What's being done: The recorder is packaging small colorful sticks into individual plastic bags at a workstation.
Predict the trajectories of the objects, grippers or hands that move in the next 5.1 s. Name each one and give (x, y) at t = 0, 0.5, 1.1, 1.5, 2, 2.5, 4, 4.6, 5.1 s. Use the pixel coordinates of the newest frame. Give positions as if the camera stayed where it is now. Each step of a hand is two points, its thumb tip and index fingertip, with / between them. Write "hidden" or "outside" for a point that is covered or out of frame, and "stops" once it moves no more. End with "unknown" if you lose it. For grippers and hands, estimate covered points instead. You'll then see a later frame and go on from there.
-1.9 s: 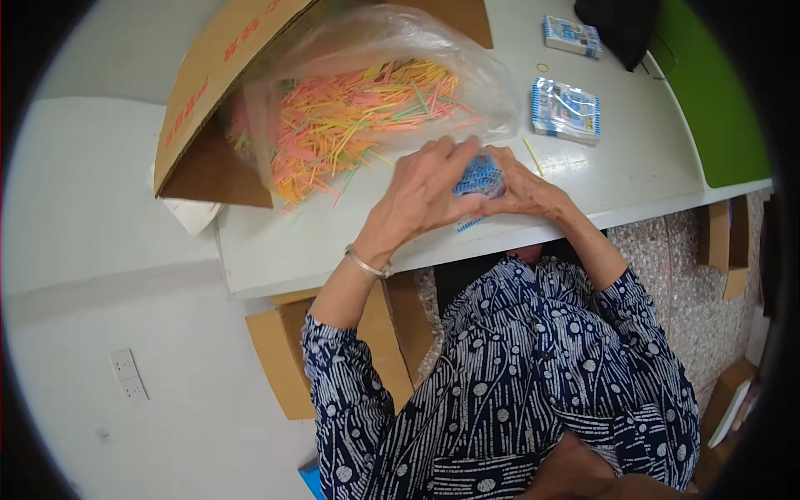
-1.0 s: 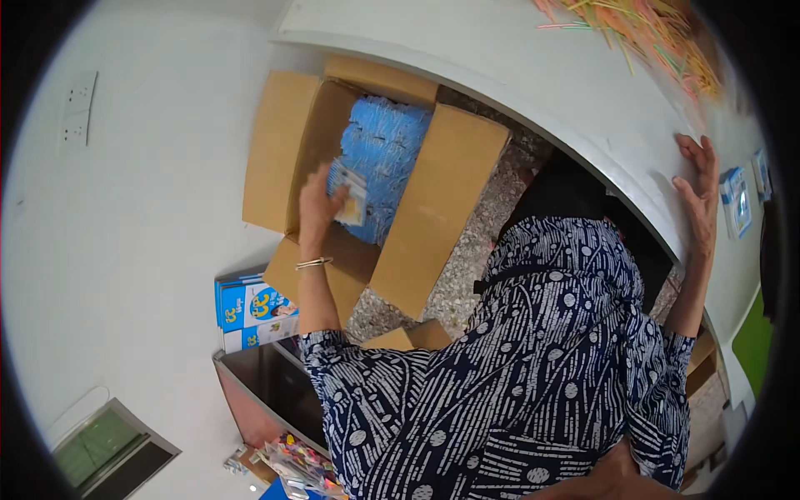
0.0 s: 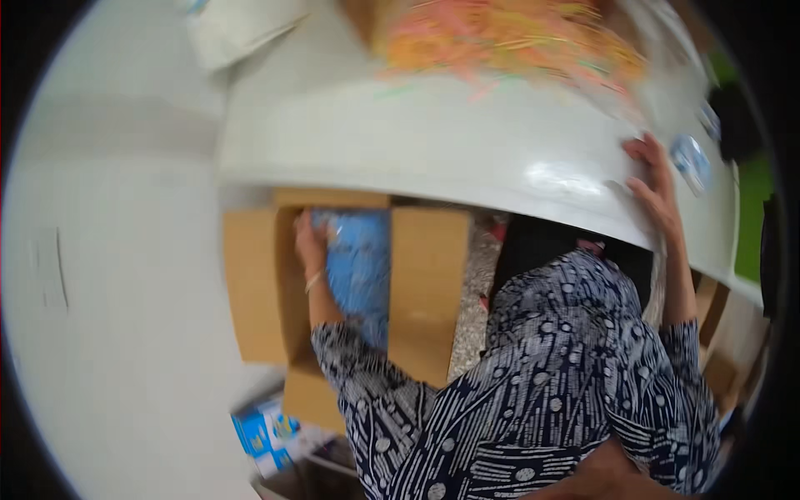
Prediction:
bundle of filled blue packets: (325, 227) (340, 229) (369, 233) (417, 239) stops
blue and clear plastic packet: hidden (693, 164) (690, 155) (672, 150) (648, 157) (643, 156) (681, 126) (683, 128) (689, 162)
bunch of mostly pink sticks: hidden hidden hidden hidden hidden hidden (606, 114) (617, 157) (649, 71)
left hand: (330, 218)/(313, 202) (315, 225)/(299, 207) (392, 174)/(363, 153) (662, 153)/(657, 129) (628, 133)/(625, 123) (598, 66)/(588, 61) (596, 105)/(593, 117) (616, 143)/(613, 150) (634, 56)/(637, 80)
right hand: (632, 185)/(644, 135) (698, 184)/(714, 176) (691, 162)/(693, 154) (672, 161)/(684, 149) (654, 157)/(650, 155) (639, 157)/(637, 161) (649, 127)/(632, 123) (641, 123)/(625, 119) (638, 148)/(628, 158)

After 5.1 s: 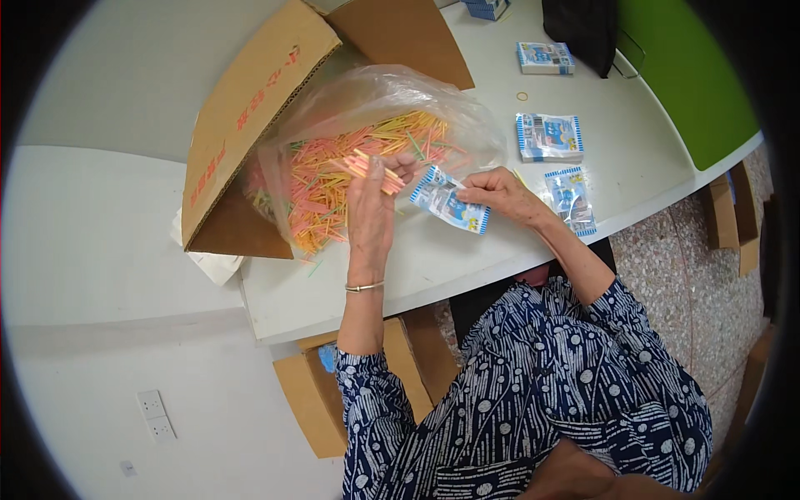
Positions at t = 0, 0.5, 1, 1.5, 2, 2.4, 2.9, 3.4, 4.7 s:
blue and clear plastic packet: (451, 201) (452, 211) (460, 209) (444, 194) (442, 180) (450, 208) (429, 230) stops
blue and clear plastic packet: (570, 201) (570, 201) (570, 201) (570, 201) (570, 201) (570, 201) (566, 203) (542, 212) (481, 218)
bunch of mostly pink sticks: (374, 172) (400, 176) (408, 181) (427, 187) (440, 188) (443, 217) (431, 230) (419, 242) (419, 242)
left hand: (374, 157)/(405, 159) (410, 163)/(437, 166) (417, 174)/(441, 168) (399, 170)/(412, 159) (420, 173)/(411, 153) (435, 196)/(429, 182) (459, 219)/(448, 195) (529, 194)/(525, 185) (466, 212)/(463, 202)
right hand: (461, 196)/(464, 208) (462, 206)/(458, 210) (464, 208)/(460, 211) (448, 192)/(444, 194) (441, 183)/(434, 181) (453, 216)/(451, 212) (571, 198)/(588, 185) (545, 199)/(548, 181) (485, 206)/(487, 205)

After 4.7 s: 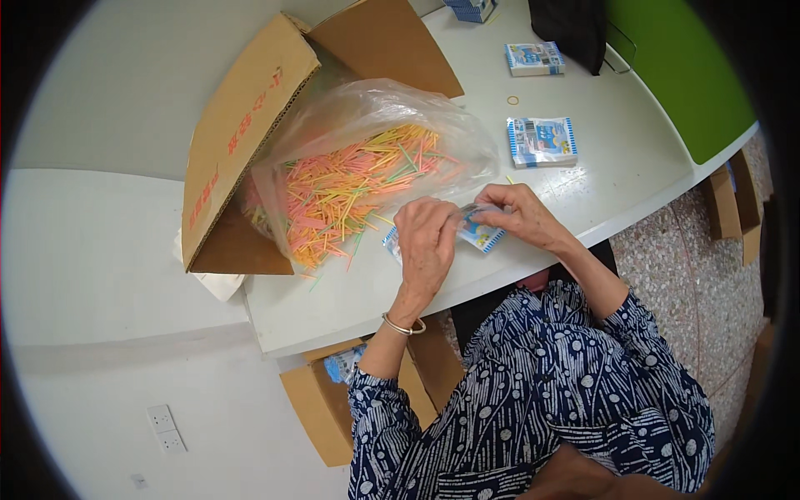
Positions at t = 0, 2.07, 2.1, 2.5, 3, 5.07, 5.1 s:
blue and clear plastic packet: (476, 227) (451, 222) (451, 222) (445, 221) (447, 216) (431, 180) (434, 182)
left hand: (461, 222)/(457, 213) (382, 142)/(379, 125) (383, 141)/(380, 124) (379, 143)/(376, 124) (377, 154)/(372, 134) (357, 155)/(368, 148) (358, 152)/(369, 145)
right hand: (480, 216)/(482, 214) (459, 211)/(475, 215) (460, 211)/(475, 214) (459, 207)/(474, 212) (458, 204)/(472, 211) (439, 170)/(432, 175) (443, 172)/(437, 179)

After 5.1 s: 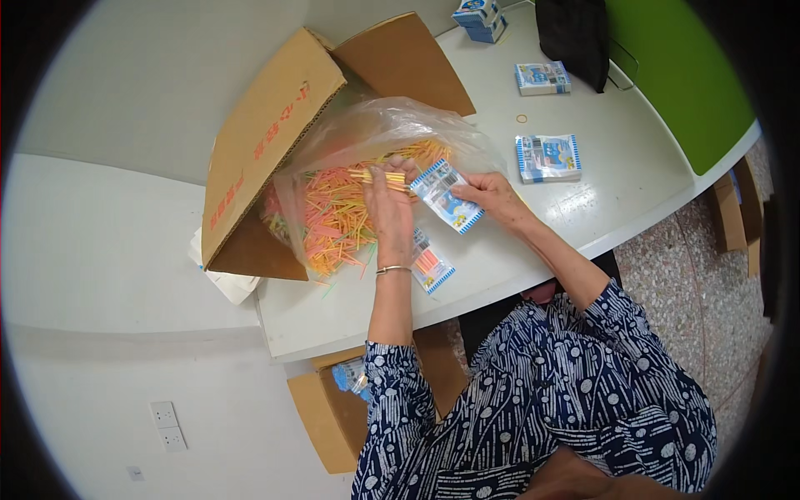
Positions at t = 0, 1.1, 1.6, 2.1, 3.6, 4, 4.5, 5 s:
blue and clear plastic packet: (446, 196) (474, 228) (474, 226) (476, 225) (468, 250) stops
bunch of yellow and orange sticks: (386, 180) (392, 188) (422, 197) (458, 210) (469, 251) stops
left hand: (375, 165)/(386, 159) (380, 176)/(396, 167) (421, 185)/(439, 182) (447, 202)/(446, 183) (422, 168)/(405, 152) (433, 152)/(422, 144) (428, 145)/(421, 146) (423, 148)/(420, 141)
right hand: (454, 186)/(449, 192) (477, 218)/(483, 230) (479, 219)/(481, 232) (479, 218)/(476, 224) (541, 160)/(545, 140) (543, 149)/(547, 133) (546, 153)/(546, 133) (542, 153)/(550, 138)

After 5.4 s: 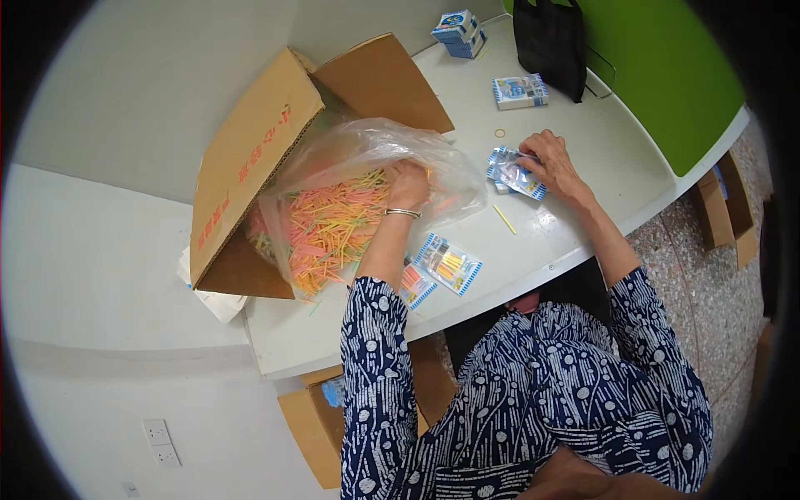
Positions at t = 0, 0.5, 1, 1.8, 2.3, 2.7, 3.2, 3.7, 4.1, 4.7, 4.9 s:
blue and clear plastic packet: (516, 172) (518, 157) (458, 198) (420, 195) (438, 222) (446, 229) (443, 225) (450, 224) (451, 229) stops
bunch of yellow sticks: hidden hidden (397, 200) (410, 229) (365, 194) (390, 201) (421, 215) (457, 230) (458, 233) (451, 242) (454, 239)
left hand: (423, 186)/(412, 166) (410, 176)/(403, 164) (401, 203)/(410, 210) (408, 202)/(421, 206) (374, 185)/(402, 187) (405, 199)/(428, 199) (411, 206)/(411, 191) (409, 236)/(406, 225) (402, 248)/(402, 235) (357, 213)/(359, 200) (363, 195)/(357, 178)
right hand: (520, 162)/(524, 153) (527, 147)/(527, 138) (461, 187)/(454, 190) (422, 190)/(420, 192) (437, 214)/(439, 222) (442, 223)/(438, 228) (442, 219)/(435, 221) (455, 233)/(451, 233) (456, 236)/(451, 236) stops

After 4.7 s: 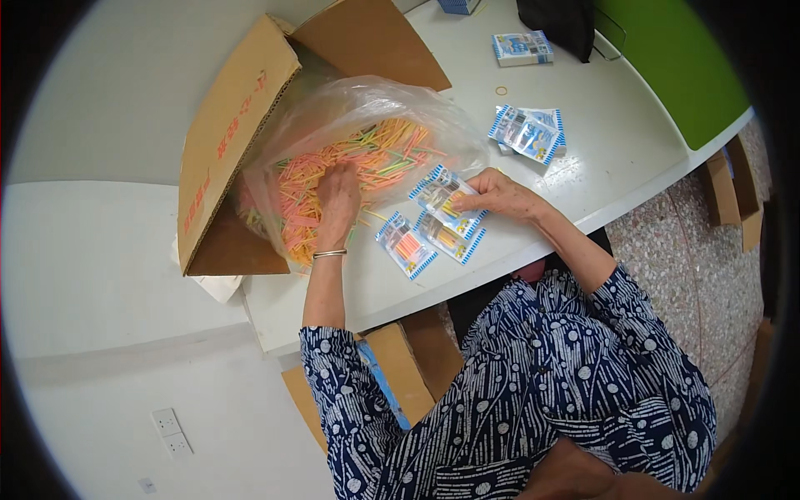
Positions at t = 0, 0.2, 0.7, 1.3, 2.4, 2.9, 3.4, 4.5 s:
blue and clear plastic packet: (449, 200) (452, 195) (450, 201) (448, 204) (450, 232) stops
blue and clear plastic packet: (525, 134) (525, 134) (525, 134) (525, 134) (521, 131) (518, 130) (484, 177) (460, 178)
bunch of yellow sticks: (454, 205) (456, 202) (454, 207) (452, 213) (449, 236) stops
small pinch of yellow sticks: hidden (346, 151) (412, 169) (447, 207) hidden hidden hidden hidden
left hand: (353, 178)/(354, 163) (358, 158)/(351, 141) (407, 169)/(394, 152) (442, 193)/(432, 176) (433, 142)/(415, 137) (432, 144)/(414, 145) (408, 174)/(404, 152) (370, 142)/(372, 139)
right hand: (456, 206)/(451, 206) (459, 201)/(454, 203) (456, 205)/(450, 209) (455, 214)/(447, 213) (529, 131)/(531, 125) (523, 139)/(528, 121) (478, 189)/(478, 179) (461, 174)/(458, 170)

